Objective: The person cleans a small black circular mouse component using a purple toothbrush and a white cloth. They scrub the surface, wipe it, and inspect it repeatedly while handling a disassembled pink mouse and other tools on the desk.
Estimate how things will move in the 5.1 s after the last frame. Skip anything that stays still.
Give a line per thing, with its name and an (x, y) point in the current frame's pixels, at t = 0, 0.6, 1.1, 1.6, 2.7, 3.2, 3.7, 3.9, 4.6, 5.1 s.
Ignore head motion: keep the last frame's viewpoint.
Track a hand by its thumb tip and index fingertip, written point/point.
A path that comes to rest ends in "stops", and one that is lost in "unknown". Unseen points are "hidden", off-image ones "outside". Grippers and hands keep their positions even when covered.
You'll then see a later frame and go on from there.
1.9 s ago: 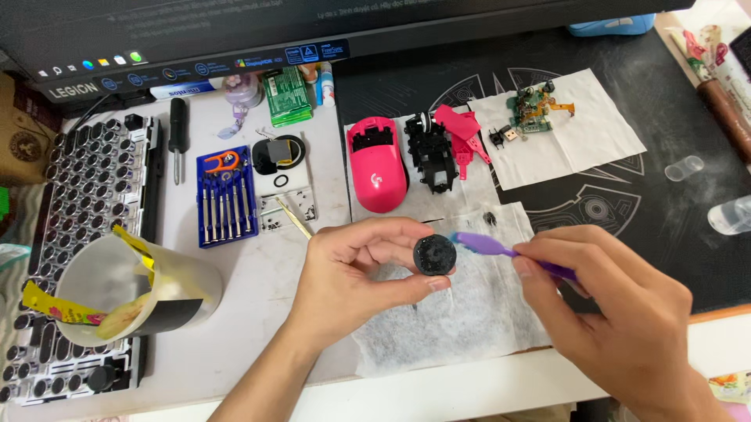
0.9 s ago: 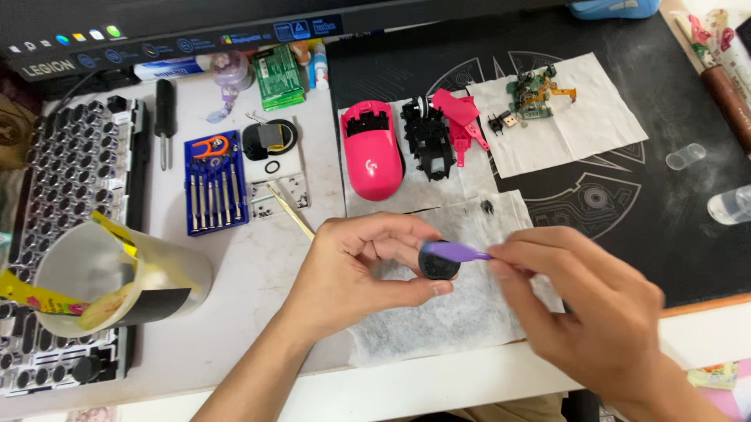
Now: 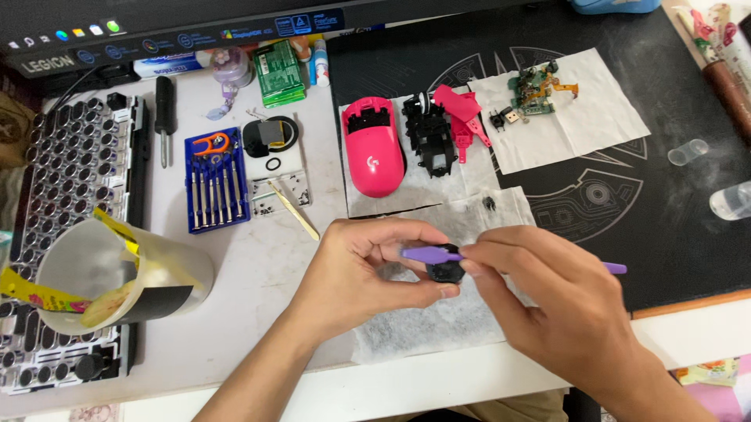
small black circular mouse cover: (445, 266) (428, 248) (438, 255) (426, 240) (442, 248) (444, 247) (432, 241) (440, 239) (438, 239) (423, 236)
purple toothbrush: (458, 257) (496, 244) (472, 238) (477, 226) (495, 225) (458, 255) (494, 233) (447, 255) (443, 254) (482, 232)
left hand: (451, 297)/(447, 248) (437, 282)/(430, 230) (443, 283)/(439, 233) (438, 275)/(428, 219) (451, 282)/(443, 229) (453, 283)/(445, 234) (441, 275)/(430, 221) (447, 277)/(438, 225) (444, 273)/(437, 219) (435, 274)/(429, 216)
right hand: (480, 260)/(475, 254) (506, 250)/(499, 245) (486, 239)/(481, 234) (492, 227)/(485, 223) (510, 229)/(495, 226) (495, 249)/(477, 248) (504, 239)/(492, 237) (478, 249)/(463, 244) (483, 247)/(465, 247) (497, 233)/(484, 232)

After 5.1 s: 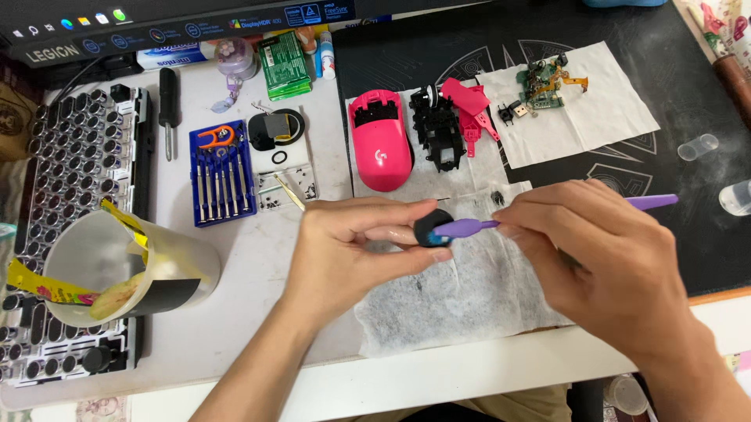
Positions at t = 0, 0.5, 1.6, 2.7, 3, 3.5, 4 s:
small black circular mouse cover: (433, 227) (436, 233) (446, 222) (440, 221) (427, 217) (449, 224) (439, 220)
purple toothbrush: (493, 224) (476, 240) (478, 232) (497, 223) (496, 223) (469, 238) (478, 227)
left hand: (445, 266)/(439, 207) (444, 268)/(440, 213) (453, 256)/(440, 200) (456, 257)/(436, 192) (444, 253)/(432, 197) (460, 260)/(445, 201) (450, 254)/(432, 200)
right hand: (508, 224)/(495, 224) (497, 240)/(488, 234) (500, 230)/(492, 227) (515, 226)/(506, 229) (511, 228)/(500, 229) (498, 234)/(484, 234) (506, 224)/(496, 228)

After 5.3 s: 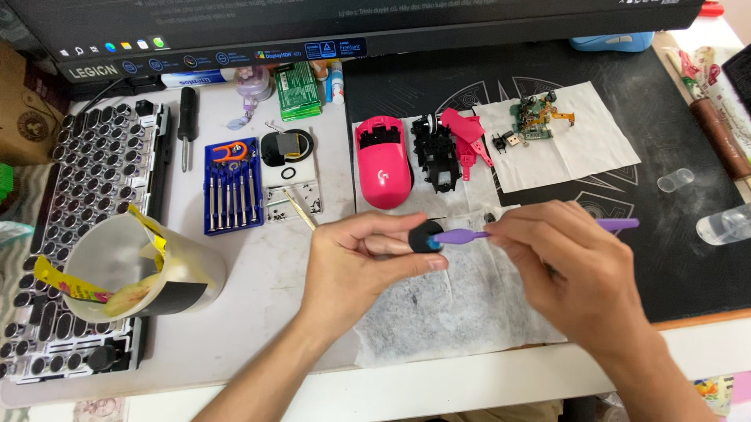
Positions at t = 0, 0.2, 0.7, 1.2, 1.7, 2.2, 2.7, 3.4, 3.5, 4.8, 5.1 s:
purple toothbrush: (483, 234) (454, 251) (474, 244) (452, 252) (460, 249) (484, 236) (511, 217) (449, 253) (482, 227) (514, 213) (513, 243)
right hand: (497, 237)/(483, 235) (473, 249)/(462, 246) (499, 245)/(481, 245) (478, 250)/(464, 248) (485, 250)/(470, 249) (493, 239)/(481, 236) (515, 215)/(507, 223) (484, 240)/(468, 244) (502, 227)/(487, 231) (532, 209)/(520, 214) (523, 244)/(520, 241)

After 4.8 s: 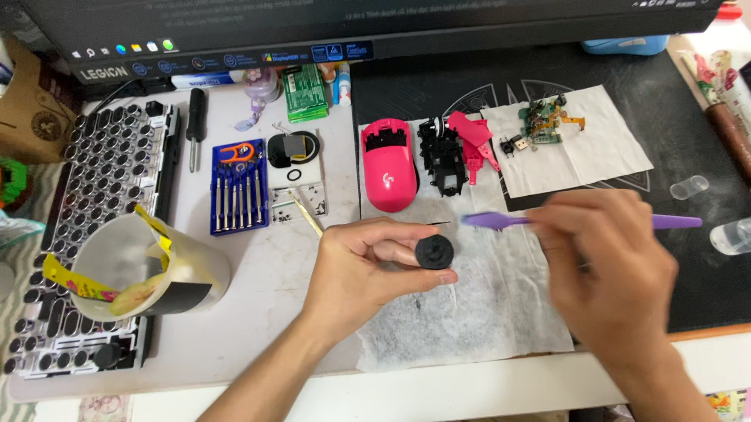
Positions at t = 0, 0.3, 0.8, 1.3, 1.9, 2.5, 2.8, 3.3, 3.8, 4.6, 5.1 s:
small black circular mouse cover: (434, 252) (430, 241) (433, 246) (441, 231) (442, 237) (440, 253) (453, 243) (450, 247) (449, 245) (447, 250) (443, 254)
purple toothbrush: (523, 220) (521, 251) (530, 264) (590, 264) stops
left hand: (446, 283)/(436, 233) (441, 270)/(443, 219) (429, 270)/(454, 206) (429, 250)/(440, 228) (430, 252)/(432, 230) (434, 250)/(437, 248) (430, 247)/(443, 238) (430, 257)/(443, 235) (430, 258)/(444, 235) (426, 255)/(440, 237) (429, 258)/(439, 242)
right hand: (541, 216)/(530, 220) (532, 250)/(529, 247) (485, 267)/(476, 247) (464, 231)/(453, 234) (464, 238)/(448, 219) (460, 257)/(449, 238) (470, 248)/(458, 234) (470, 250)/(456, 231) (466, 250)/(457, 230) (466, 257)/(455, 238) (463, 260)/(456, 247)

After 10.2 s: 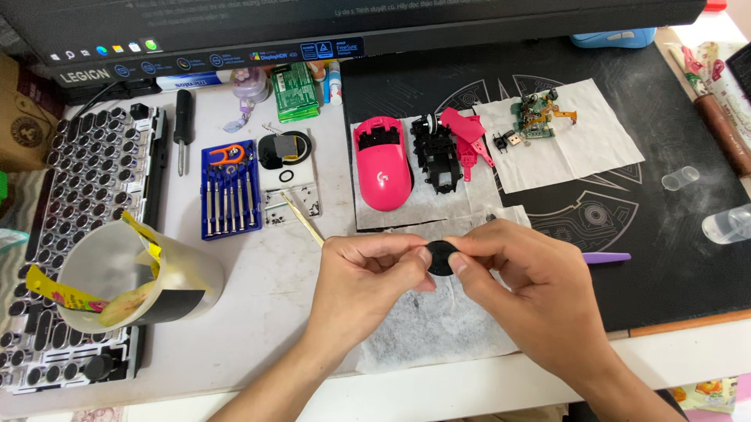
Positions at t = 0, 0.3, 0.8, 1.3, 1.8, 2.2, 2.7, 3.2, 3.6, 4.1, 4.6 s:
small black circular mouse cover: (440, 258) (446, 254) (442, 260) (450, 257) (443, 265) (453, 256) (444, 265) (451, 246) (460, 253) (428, 248) (435, 261)
left hand: (426, 254)/(435, 251) (428, 257)/(442, 243) (434, 255)/(438, 254) (430, 263)/(451, 251) (435, 264)/(447, 262) (429, 263)/(458, 252) (441, 268)/(450, 261) (434, 254)/(449, 243) (467, 292)/(460, 220) (451, 273)/(409, 246) (453, 273)/(405, 276)
right hand: (458, 261)/(447, 252) (465, 254)/(452, 242) (463, 261)/(449, 254) (469, 254)/(454, 248) (460, 263)/(443, 255) (470, 253)/(455, 243) (462, 263)/(445, 256) (472, 246)/(454, 223) (479, 233)/(463, 225) (462, 265)/(438, 230) (456, 267)/(442, 238)

